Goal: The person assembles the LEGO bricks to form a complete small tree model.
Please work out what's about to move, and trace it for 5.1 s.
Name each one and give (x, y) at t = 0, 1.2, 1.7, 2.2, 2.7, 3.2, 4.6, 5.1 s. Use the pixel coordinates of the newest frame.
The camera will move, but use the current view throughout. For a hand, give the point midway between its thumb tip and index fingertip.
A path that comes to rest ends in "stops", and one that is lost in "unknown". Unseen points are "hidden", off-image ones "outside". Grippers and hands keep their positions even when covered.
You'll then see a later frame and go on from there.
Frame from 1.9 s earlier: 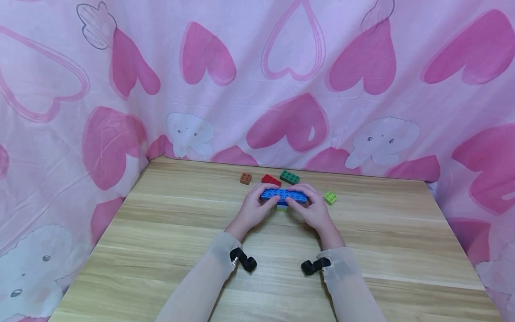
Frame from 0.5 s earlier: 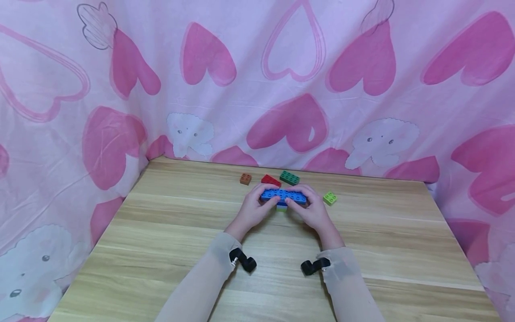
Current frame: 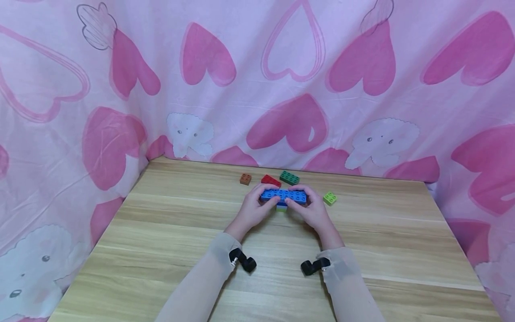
left hand: (280, 192) (269, 188) (256, 170) (271, 173) (272, 183) (270, 181) (271, 182) (276, 190)

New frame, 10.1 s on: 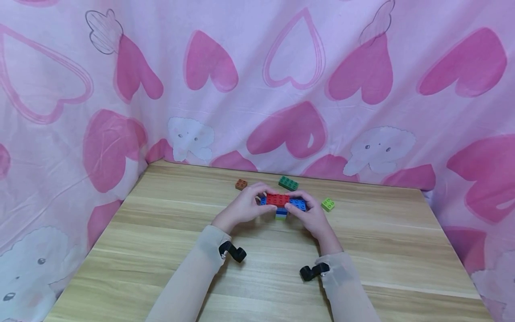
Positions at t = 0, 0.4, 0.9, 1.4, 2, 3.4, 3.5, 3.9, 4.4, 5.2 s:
right hand: (288, 200) (287, 200) (287, 199) (288, 199) (288, 199) (322, 195) (327, 195) (332, 198) (329, 203) (330, 203)

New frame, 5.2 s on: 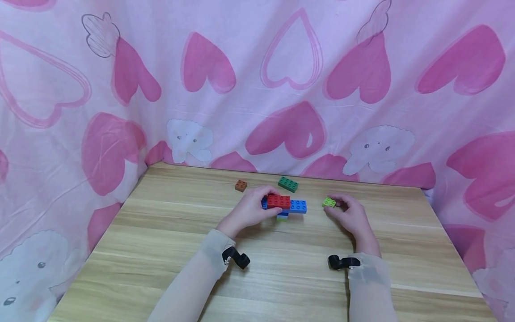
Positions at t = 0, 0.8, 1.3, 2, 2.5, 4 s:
small lime green LEGO brick: (329, 203) (330, 193) (319, 189) (298, 199) stops
right hand: (330, 203) (331, 193) (321, 188) (297, 199) stops

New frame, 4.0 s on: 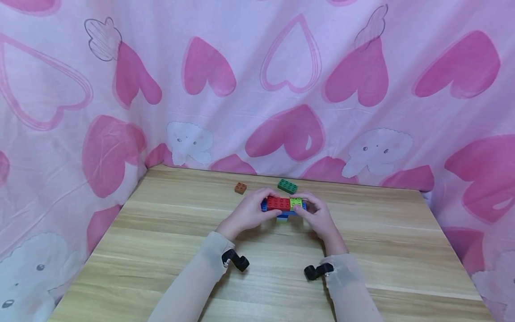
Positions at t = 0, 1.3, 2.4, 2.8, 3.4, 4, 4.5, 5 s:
right hand: (294, 201) (295, 203) (293, 204) (293, 204) (305, 195) (303, 185) (292, 186) (291, 187)

